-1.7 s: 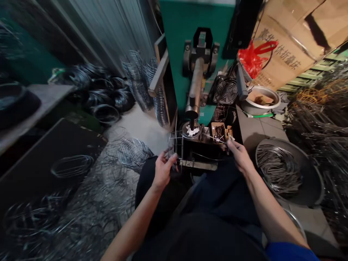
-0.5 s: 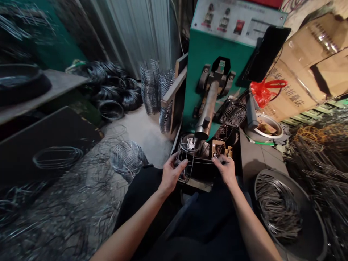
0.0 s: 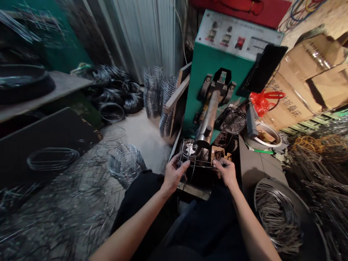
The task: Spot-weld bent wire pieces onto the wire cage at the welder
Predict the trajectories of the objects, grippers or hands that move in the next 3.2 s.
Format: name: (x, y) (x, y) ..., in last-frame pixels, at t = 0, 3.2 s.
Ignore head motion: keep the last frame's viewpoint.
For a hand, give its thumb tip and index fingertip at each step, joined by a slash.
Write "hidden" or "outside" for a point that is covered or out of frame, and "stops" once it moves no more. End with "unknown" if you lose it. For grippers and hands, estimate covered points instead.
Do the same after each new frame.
right hand: (214, 160)/(223, 169) (280, 229)/(282, 230)

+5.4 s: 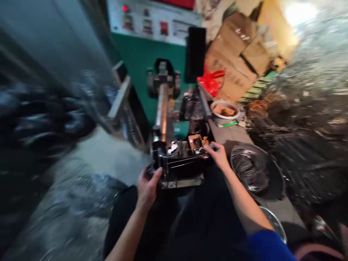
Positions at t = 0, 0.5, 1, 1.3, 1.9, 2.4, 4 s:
wire cage: (177, 164) (168, 168) (168, 165) (168, 164) (169, 163) (169, 164) (166, 188)
bent wire piece: (185, 162) (175, 166) (177, 165) (177, 164) (177, 164) (177, 164) hidden
right hand: (204, 146)/(211, 153) (190, 153)/(199, 159) (189, 152)/(200, 156) (189, 151)/(199, 156) (190, 150)/(199, 155) (190, 149)/(198, 154) (192, 175)/(194, 177)

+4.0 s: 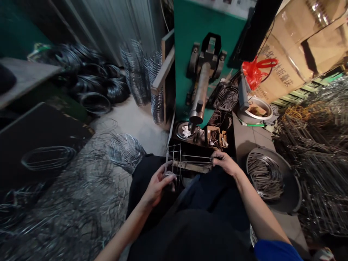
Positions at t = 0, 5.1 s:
wire cage: (186, 162) (196, 144)
left hand: (175, 175)/(172, 162) (191, 145)/(187, 144)
right hand: (212, 160)/(212, 162) (211, 137)/(213, 145)

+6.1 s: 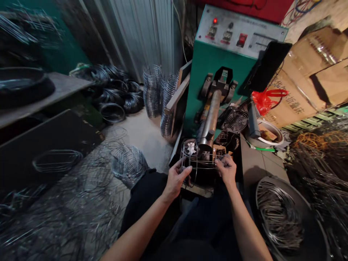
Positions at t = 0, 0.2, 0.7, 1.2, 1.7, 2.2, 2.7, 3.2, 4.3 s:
wire cage: (198, 161) (198, 159) (198, 157) (203, 195) (196, 219) (196, 213) (196, 212) stops
left hand: (191, 167)/(186, 157) (192, 165)/(186, 155) (193, 161)/(186, 152) (179, 204)/(183, 202) (187, 183)/(191, 179) (189, 173)/(193, 170) (188, 167)/(190, 168) (187, 161)/(187, 164) (186, 160)/(187, 164)
right hand: (216, 160)/(223, 168) (215, 158)/(223, 167) (216, 155)/(223, 163) (233, 181)/(227, 178) (209, 190)/(206, 181) (212, 178)/(208, 172) (211, 170)/(206, 166) (209, 164)/(205, 162) (209, 162)/(205, 159)

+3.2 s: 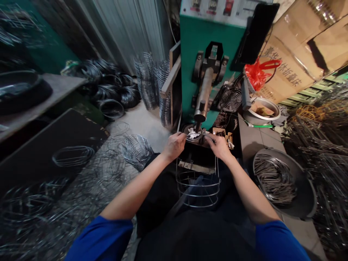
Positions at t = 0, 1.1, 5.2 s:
wire cage: (197, 174) (199, 174) (200, 159)
left hand: (186, 137)/(187, 141) (185, 136)/(186, 140) (197, 173)/(188, 166)
right hand: (206, 137)/(202, 137) (205, 136)/(202, 134) (221, 149)/(217, 147)

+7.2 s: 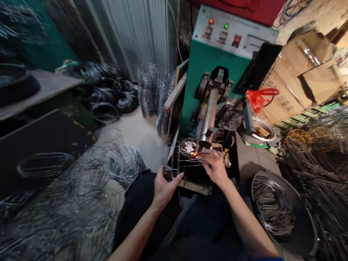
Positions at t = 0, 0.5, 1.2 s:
wire cage: (186, 160) (186, 157) (190, 179)
left hand: (182, 173)/(171, 171) (181, 168)/(171, 164) (174, 182)/(164, 179)
right hand: (200, 159)/(196, 159) (205, 156)/(202, 157) (226, 164)/(223, 163)

